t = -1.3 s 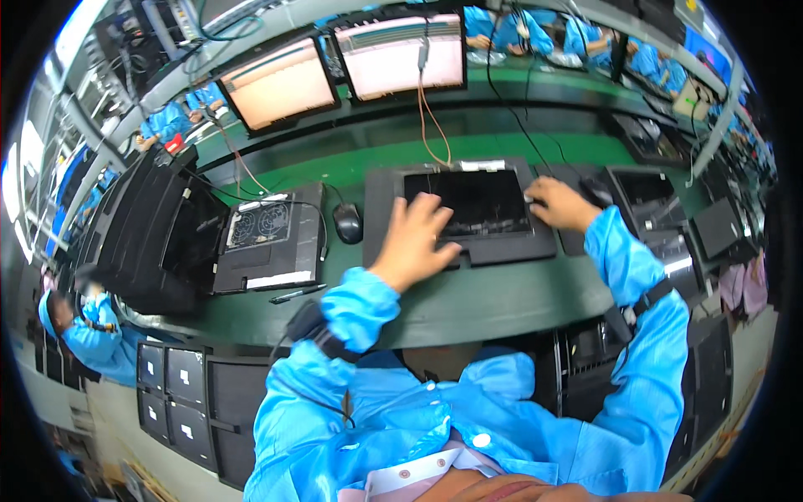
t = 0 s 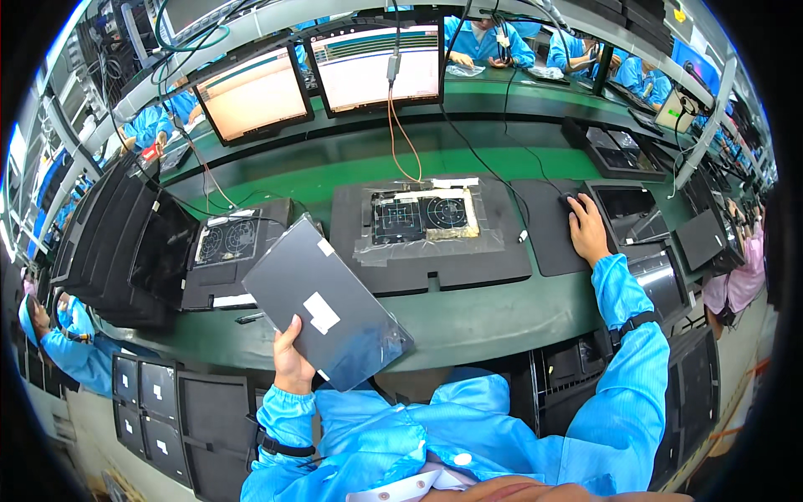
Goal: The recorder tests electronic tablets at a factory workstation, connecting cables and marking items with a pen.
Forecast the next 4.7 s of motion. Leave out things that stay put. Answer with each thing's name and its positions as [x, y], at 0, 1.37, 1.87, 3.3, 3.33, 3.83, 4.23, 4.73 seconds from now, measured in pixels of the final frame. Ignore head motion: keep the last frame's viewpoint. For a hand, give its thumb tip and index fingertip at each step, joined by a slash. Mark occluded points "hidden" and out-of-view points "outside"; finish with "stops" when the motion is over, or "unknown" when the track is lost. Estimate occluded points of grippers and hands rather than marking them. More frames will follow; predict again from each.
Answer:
black tablet in plastic film: [326, 305] [215, 407] [201, 407] stops
black tablet in plastic film: [630, 212] hidden [626, 211] [258, 362] [256, 371] [255, 386] [277, 392] [266, 391]
black cable with black plug: [226, 215] [226, 215] [226, 215] [226, 215] [226, 215] [251, 218] [218, 266] [226, 257]
left hand: [293, 317]/[298, 300] [221, 432]/[204, 418] [266, 356]/[259, 344] [242, 371]/[247, 351] [233, 383]/[236, 361] [235, 419]/[238, 406] [256, 423]/[258, 410] [260, 422]/[259, 412]
right hand: [572, 216]/[570, 198] [577, 204]/[576, 181] [624, 231]/[630, 234] [323, 241]/[328, 242] [316, 230]/[320, 229] [311, 265]/[304, 259] [282, 350]/[263, 346] [289, 350]/[274, 354]

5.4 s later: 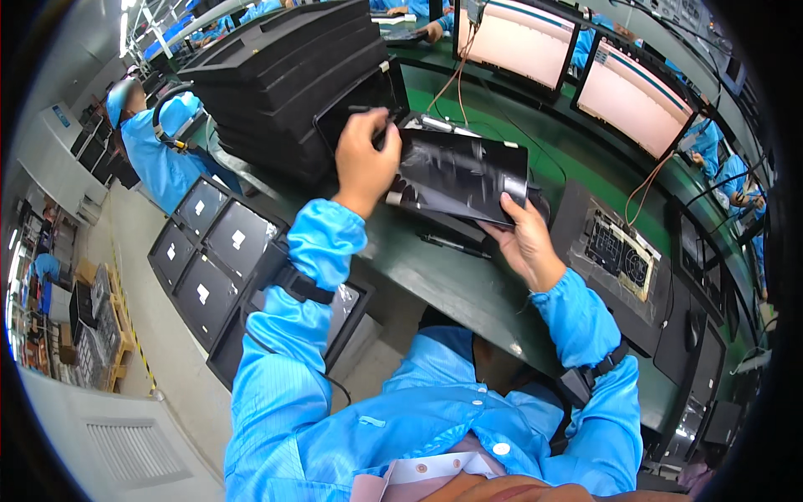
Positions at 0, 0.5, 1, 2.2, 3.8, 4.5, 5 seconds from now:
black tablet in plastic film: [459, 176] [447, 162] stops
black tablet in plastic film: hidden hidden hidden [667, 217] [709, 340] [628, 307] [566, 265]
black tablet in plastic film: hidden hidden hidden [705, 252] hidden [700, 418] [700, 418]
black foam tray: [698, 261] [698, 261] [698, 261] [685, 242] [697, 366] [703, 388] [703, 388]
black cable with black plug: [498, 136] [502, 117] stops
left hand: [394, 128]/[383, 114] [428, 198]/[403, 163] [420, 195]/[396, 163] [373, 175]/[364, 153] [363, 176]/[365, 162] [569, 291]/[576, 285] [500, 260]/[517, 262]
right hand: [505, 194]/[497, 183] [474, 184]/[469, 178] [463, 212]/[485, 203] [702, 267]/[693, 273] [716, 355]/[709, 363] [641, 310]/[628, 307] [676, 311]/[668, 312]

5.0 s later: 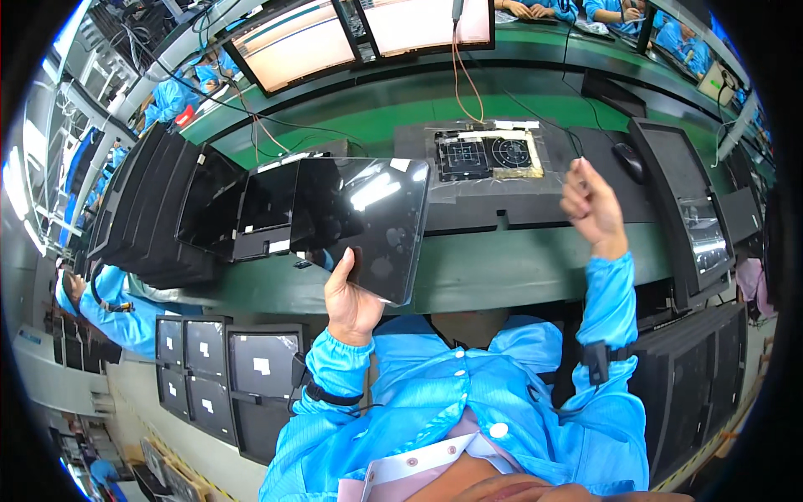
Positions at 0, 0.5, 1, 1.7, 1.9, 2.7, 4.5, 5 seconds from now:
black tablet in plastic film: [359, 226] [369, 220] [378, 221] [509, 159] [524, 163] [492, 160] stops
black pen: [322, 258] [322, 258] [322, 258] [322, 258] [322, 258] [322, 258] [322, 258] [293, 273]
black cable with white plug: [540, 118] [528, 167] [524, 164] [555, 105] stops
left hand: [345, 248]/[360, 240] [359, 246]/[375, 231] [371, 246]/[388, 231] [514, 298]/[508, 306] [479, 201]/[450, 155] [471, 202]/[444, 164] [314, 421]/[288, 404] [316, 410]/[278, 406]
right hand: [584, 159]/[575, 167] [458, 206]/[452, 197] [458, 212]/[457, 206] [588, 159]/[571, 155] [588, 157]/[576, 158] [554, 200]/[557, 174] [368, 253]/[352, 243] [318, 287]/[323, 278]

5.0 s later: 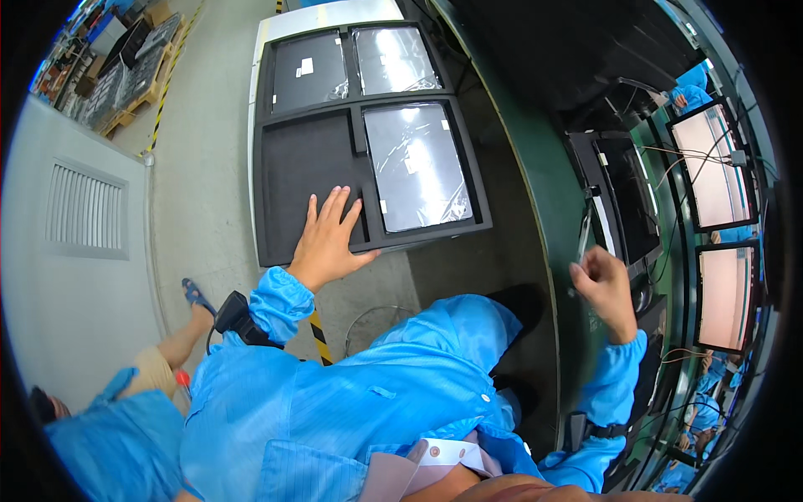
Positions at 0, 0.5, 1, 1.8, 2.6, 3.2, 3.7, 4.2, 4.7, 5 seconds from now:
black pen: [583, 238] [444, 176] [481, 189] [599, 308] [607, 301] [605, 300] [603, 297] [603, 299] [606, 290] [607, 291]
left hand: [374, 254]/[355, 199] [378, 260]/[359, 209] [380, 253]/[365, 200] [563, 267]/[566, 258] [582, 295]/[610, 262] [580, 287]/[604, 252] [583, 284]/[604, 248] [574, 280]/[599, 251] [578, 258]/[601, 235] [580, 262]/[603, 238]
right hand: [570, 269]/[577, 271] [424, 170]/[422, 167] [457, 178]/[452, 172] [574, 333]/[590, 324] [577, 326]/[594, 315] [582, 325]/[596, 313] [582, 324]/[593, 312] [579, 324]/[588, 312] [580, 309]/[589, 299] [581, 311]/[589, 300]

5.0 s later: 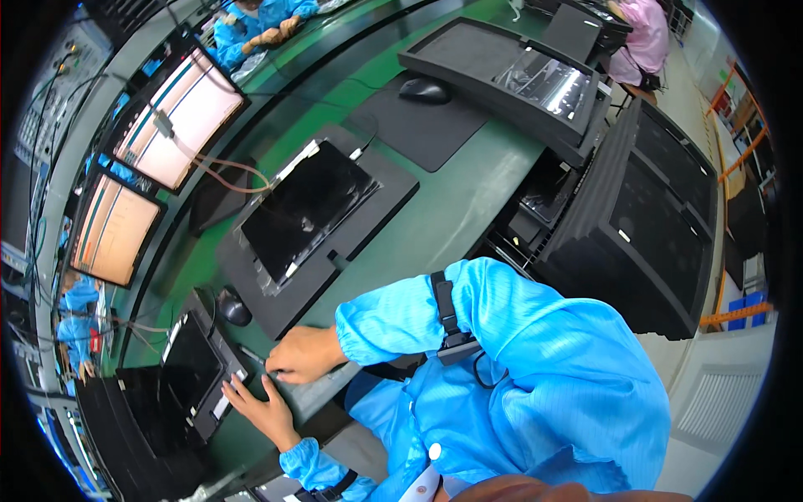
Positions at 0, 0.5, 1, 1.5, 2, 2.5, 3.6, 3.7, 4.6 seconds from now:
black tablet in plastic film: [191, 364] [191, 364] [191, 364] [191, 364] [191, 364] [187, 366] [270, 469] [271, 470] outside
black pen: [255, 358] [264, 362] [261, 363] [257, 364] [258, 371] [258, 371] [328, 432] [328, 433] [265, 378]
black cable with black plug: [159, 311] [159, 311] [159, 311] [159, 311] [159, 311] [160, 302] [165, 358] stops

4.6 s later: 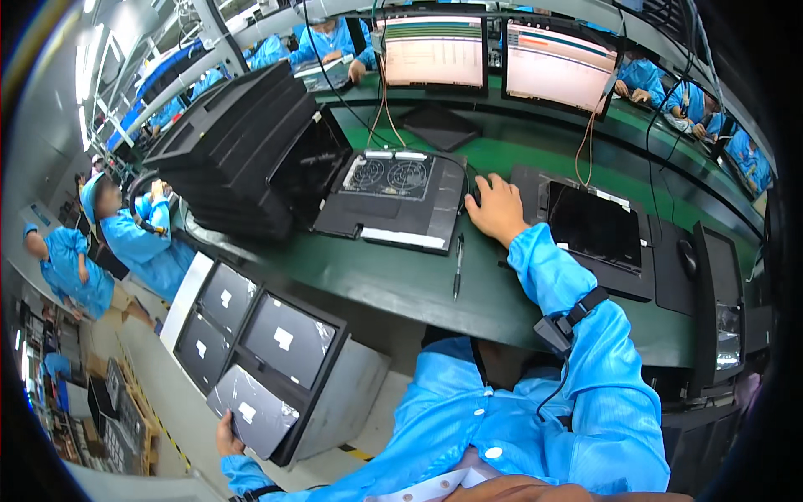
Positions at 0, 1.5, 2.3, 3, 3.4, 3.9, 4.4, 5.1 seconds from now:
black tablet in plastic film: [728, 339] [728, 339] [728, 339] [717, 274] [422, 314] [352, 341] [372, 357] [396, 374]
black cable with black plug: [408, 148] [408, 148] [408, 148] [408, 148] [408, 148] [405, 145] [371, 199] [382, 226]
left hand: [223, 408]/[230, 403] [316, 352]/[303, 335] [465, 327]/[475, 311] [568, 388]/[578, 300] [400, 334]/[391, 309] [337, 358]/[337, 345] [351, 376]/[353, 360] [369, 394]/[374, 379]
right hand: [470, 199]/[480, 179] [465, 194]/[478, 171] [705, 310]/[715, 311] [742, 171]/[726, 208] [475, 163]/[491, 173] [456, 179]/[471, 177] [411, 260]/[408, 244] [410, 311]/[402, 293]

